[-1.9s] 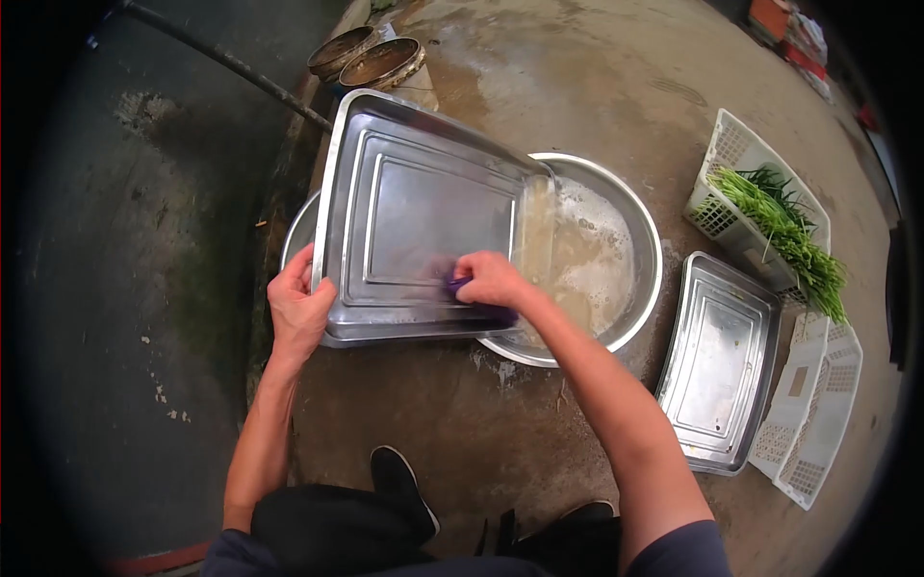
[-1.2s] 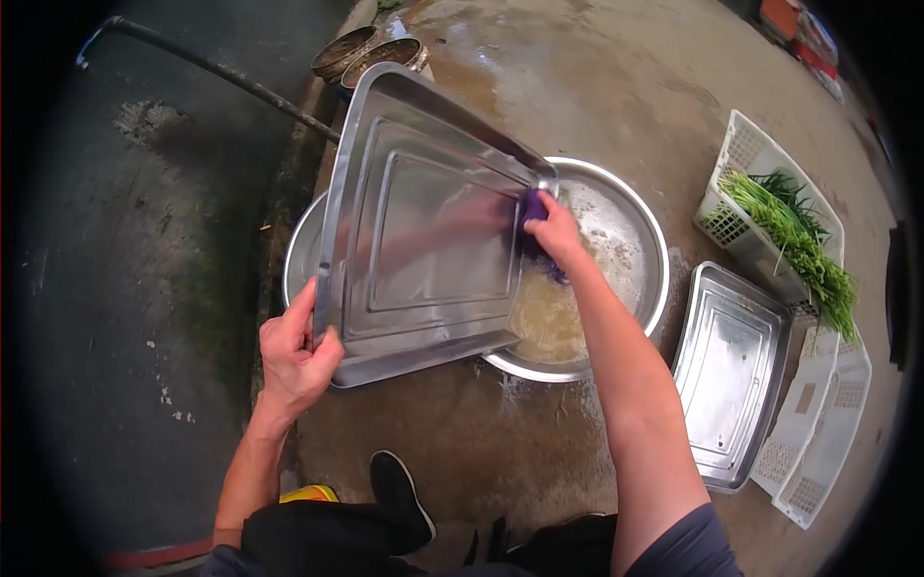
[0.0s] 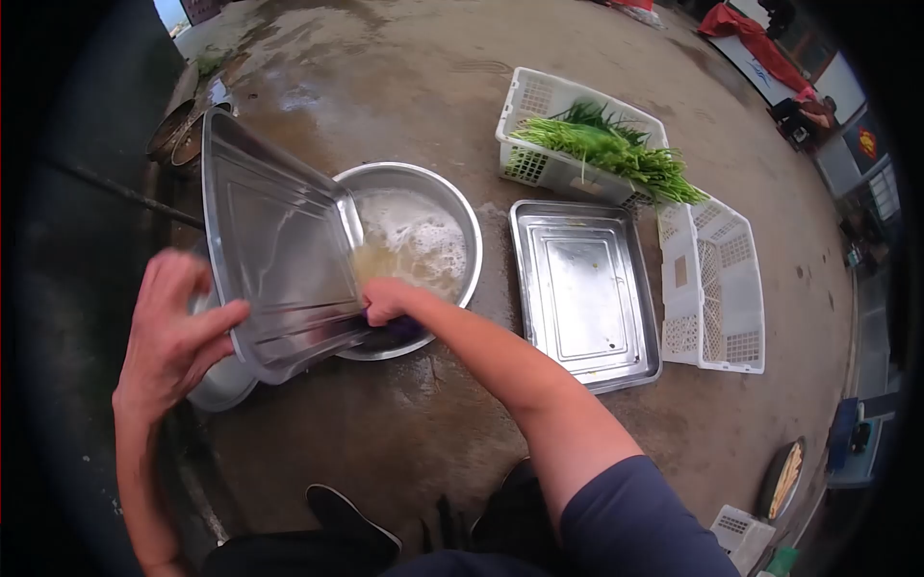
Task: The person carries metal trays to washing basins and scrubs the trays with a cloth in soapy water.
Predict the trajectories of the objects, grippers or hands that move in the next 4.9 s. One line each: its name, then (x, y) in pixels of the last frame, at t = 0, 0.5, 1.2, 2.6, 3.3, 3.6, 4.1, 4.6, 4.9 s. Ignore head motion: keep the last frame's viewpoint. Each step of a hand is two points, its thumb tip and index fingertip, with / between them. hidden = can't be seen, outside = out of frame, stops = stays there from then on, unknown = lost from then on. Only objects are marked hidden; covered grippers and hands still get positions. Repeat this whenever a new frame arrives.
rectangular metal tray: (286, 252) (306, 197) (295, 252) (287, 272) (292, 253) (293, 244) (304, 246) (288, 248) (274, 252)
purple cloth: (390, 329) (421, 182) (416, 248) (246, 245) (355, 121) (388, 132) (273, 98) (412, 213) (387, 224)
left hand: (231, 346)/(229, 303) (240, 72)/(222, 110) (199, 214)/(210, 212) (190, 251)/(202, 242) (193, 253)/(205, 219) (190, 242)/(204, 213) (196, 228)/(211, 207) (181, 236)/(194, 217) (182, 232)/(197, 220)
right hand: (379, 324)/(375, 315) (414, 196)/(419, 191) (401, 250)/(408, 241) (240, 260)/(241, 234) (347, 126)/(353, 118) (377, 136)/(385, 129) (273, 107)/(279, 98) (413, 201)/(412, 204) (382, 216)/(391, 213)

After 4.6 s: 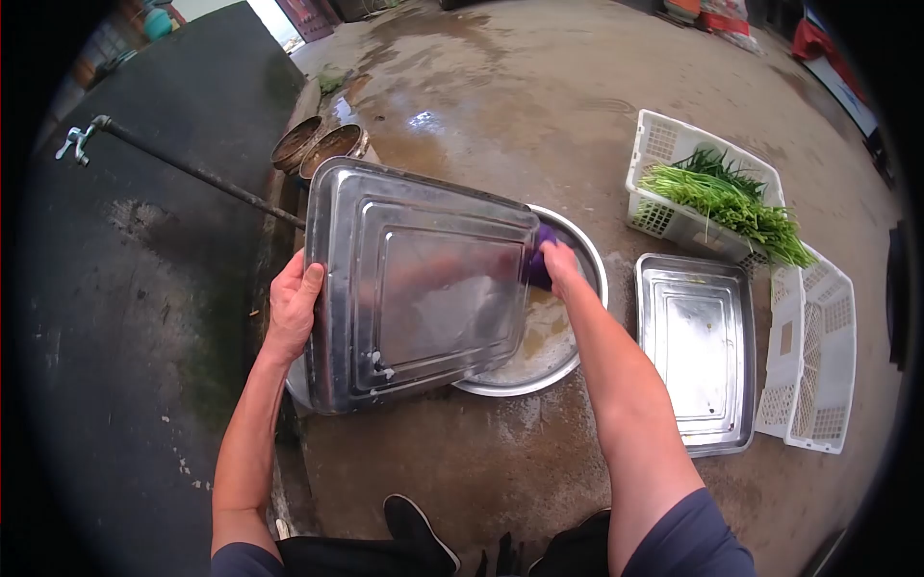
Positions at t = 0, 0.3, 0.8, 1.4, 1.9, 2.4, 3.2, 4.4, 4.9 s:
rectangular metal tray: (426, 288) (411, 289) (420, 295) (435, 308) (433, 285) (395, 292) (391, 294) (395, 322) (357, 290)
purple cloth: (541, 257) (515, 267) (370, 153) (333, 219) (352, 362) (402, 355) (432, 358) (520, 212) (517, 333)
left hand: (319, 263)/(331, 245) (320, 258)/(334, 248) (341, 231)/(373, 215) (323, 228)/(371, 230) (324, 254)/(347, 262) (286, 286)/(309, 286) (294, 298)/(315, 299) (300, 357)/(317, 313) (264, 309)/(278, 275)
right hand: (543, 246)/(542, 248) (513, 259)/(522, 256) (380, 164)/(386, 137) (356, 264)/(359, 249) (374, 415)/(369, 406) (443, 392)/(434, 386) (440, 362)/(441, 354) (528, 199)/(532, 193) (506, 318)/(506, 315)

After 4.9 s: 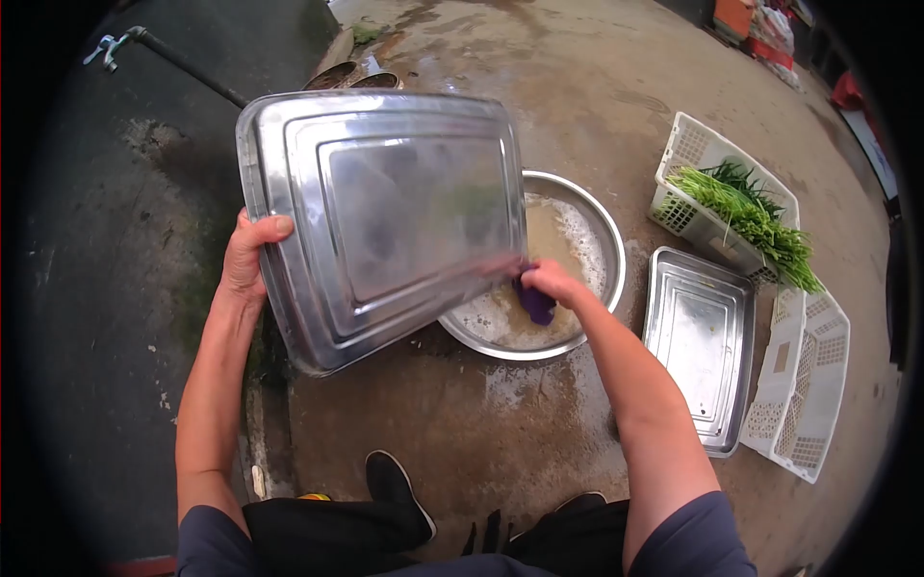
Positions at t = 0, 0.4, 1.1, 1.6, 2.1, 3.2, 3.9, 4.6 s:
rectangular metal tray: (393, 219) (280, 215) (363, 275) (368, 277) (361, 281) (391, 258) (326, 220) (627, 175)
left hand: (289, 224)/(308, 194) (196, 187)/(214, 176) (360, 245)/(366, 243) (286, 298)/(278, 289) (279, 310)/(274, 303) (340, 306)/(337, 301) (351, 277)/(358, 278) (425, 220)/(429, 226)
right hand: (522, 282)/(522, 280) (504, 254)/(503, 247) (394, 240)/(417, 250) (437, 292)/(437, 282) (452, 303)/(445, 286) (450, 273)/(449, 265) (391, 254)/(375, 223) (699, 296)/(691, 287)

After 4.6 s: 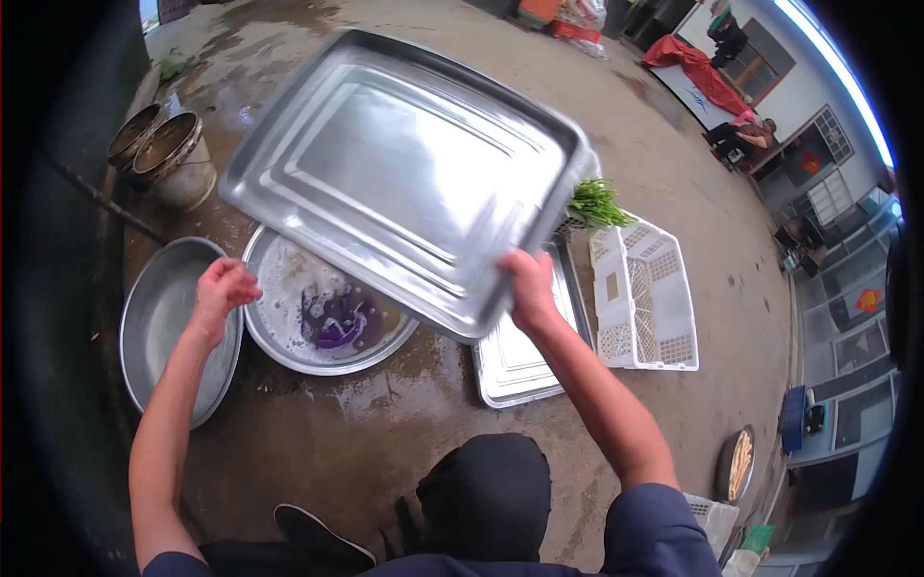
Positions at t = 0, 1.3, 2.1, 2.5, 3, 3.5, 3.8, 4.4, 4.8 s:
rectangular metal tray: (411, 173) (659, 314) stops
rectangular metal tray: (527, 346) (527, 346) (539, 311) (535, 313) (530, 310) (528, 309) (520, 318) (321, 270) (236, 221)
left hand: (236, 261)/(240, 267) (302, 311)/(302, 312) (305, 309)/(305, 310) (302, 306)/(303, 306) (299, 307)/(299, 307) (305, 305)/(306, 306) (311, 294)/(312, 298) (187, 248)/(202, 219) (151, 218)/(160, 184)
right hand: (503, 259)/(494, 255) (615, 314)/(592, 319) (552, 388)/(553, 393) (549, 390)/(559, 395) (554, 385)/(557, 391) (565, 378)/(562, 378) (563, 398)/(557, 384) (451, 295)/(445, 305) (370, 304)/(377, 286)

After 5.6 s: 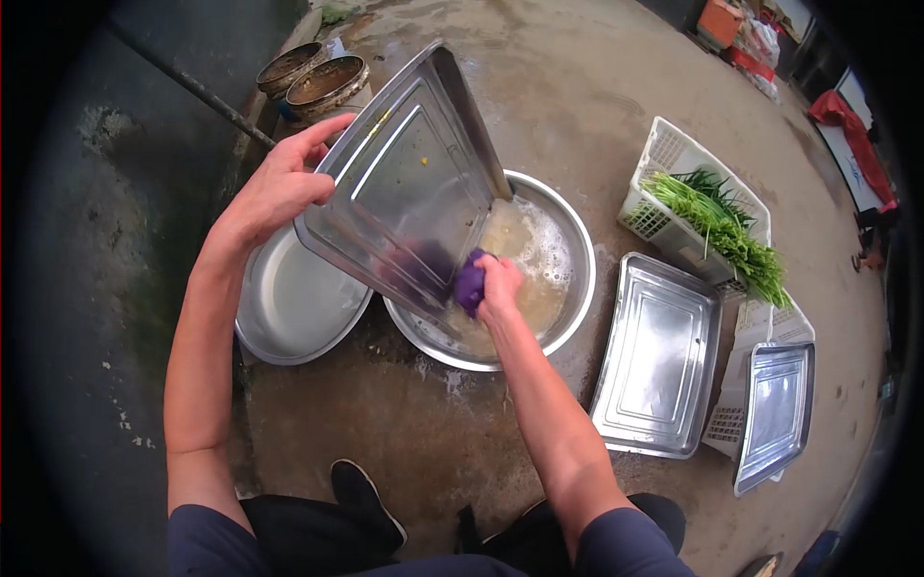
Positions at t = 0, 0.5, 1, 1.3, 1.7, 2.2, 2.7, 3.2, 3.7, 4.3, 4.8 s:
purple cloth: (471, 283) (468, 230) (466, 179) (485, 205) (496, 245) (393, 199) (486, 231) (432, 206) (462, 265) (374, 237) (460, 258)
rectangular metal tray: (409, 188) (431, 189) (434, 181) (431, 185) (430, 189) (436, 197) (435, 193) (422, 192) (422, 200) (422, 203) (426, 208)
left hand: (324, 195)/(358, 123) (348, 203)/(375, 147) (352, 204)/(378, 145) (350, 212)/(369, 154) (344, 208)/(361, 152) (355, 182)/(365, 151) (369, 212)/(382, 155) (366, 200)/(375, 153) (355, 194)/(362, 161) (347, 208)/(353, 168) (366, 213)/(366, 167)
right hand: (479, 258)/(482, 262) (471, 226)/(485, 214) (472, 172)/(474, 158) (478, 212)/(492, 190) (487, 253)/(487, 238) (395, 188)/(395, 172) (485, 235)/(490, 223) (430, 194)/(435, 185) (456, 287)/(461, 270) (371, 221)/(379, 206) (458, 244)/(466, 239)

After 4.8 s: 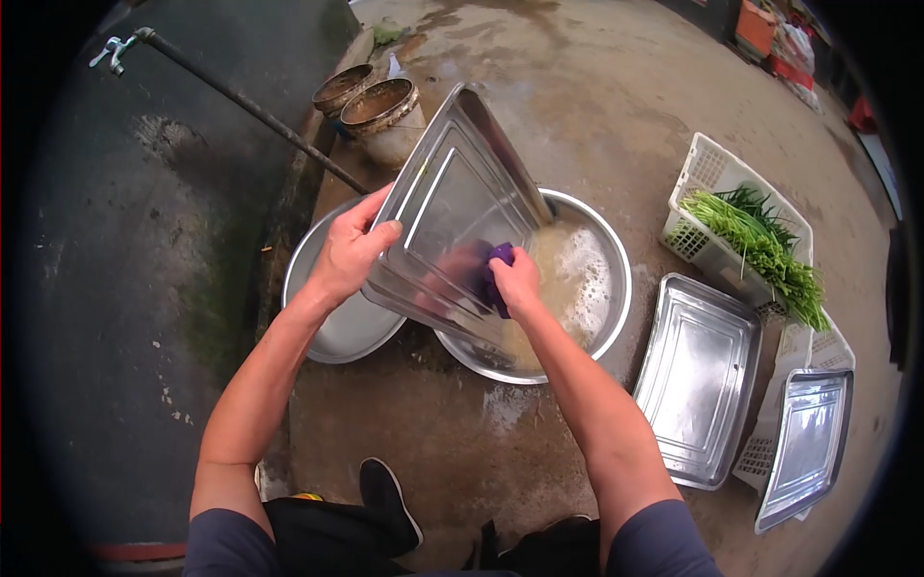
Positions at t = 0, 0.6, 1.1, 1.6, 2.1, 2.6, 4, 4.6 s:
purple cloth: (500, 274) (480, 304) (438, 294) (475, 308) (387, 274) (490, 322) (487, 320) (445, 327)
rectangular metal tray: (455, 224) (456, 221) (445, 216) (447, 221) (443, 219) (445, 225) (448, 256) (455, 245)
left hand: (399, 226)/(402, 186) (394, 211)/(400, 184) (382, 211)/(392, 184) (373, 211)/(382, 189) (364, 213)/(375, 193) (358, 211)/(365, 203) (406, 282)/(418, 294) (414, 278)/(420, 285)
right hand: (497, 260)/(506, 256) (469, 317)/(476, 306) (432, 293)/(437, 288) (466, 337)/(475, 315) (374, 307)/(388, 271) (482, 344)/(491, 325) (495, 331)/(494, 323) (450, 352)/(446, 350)

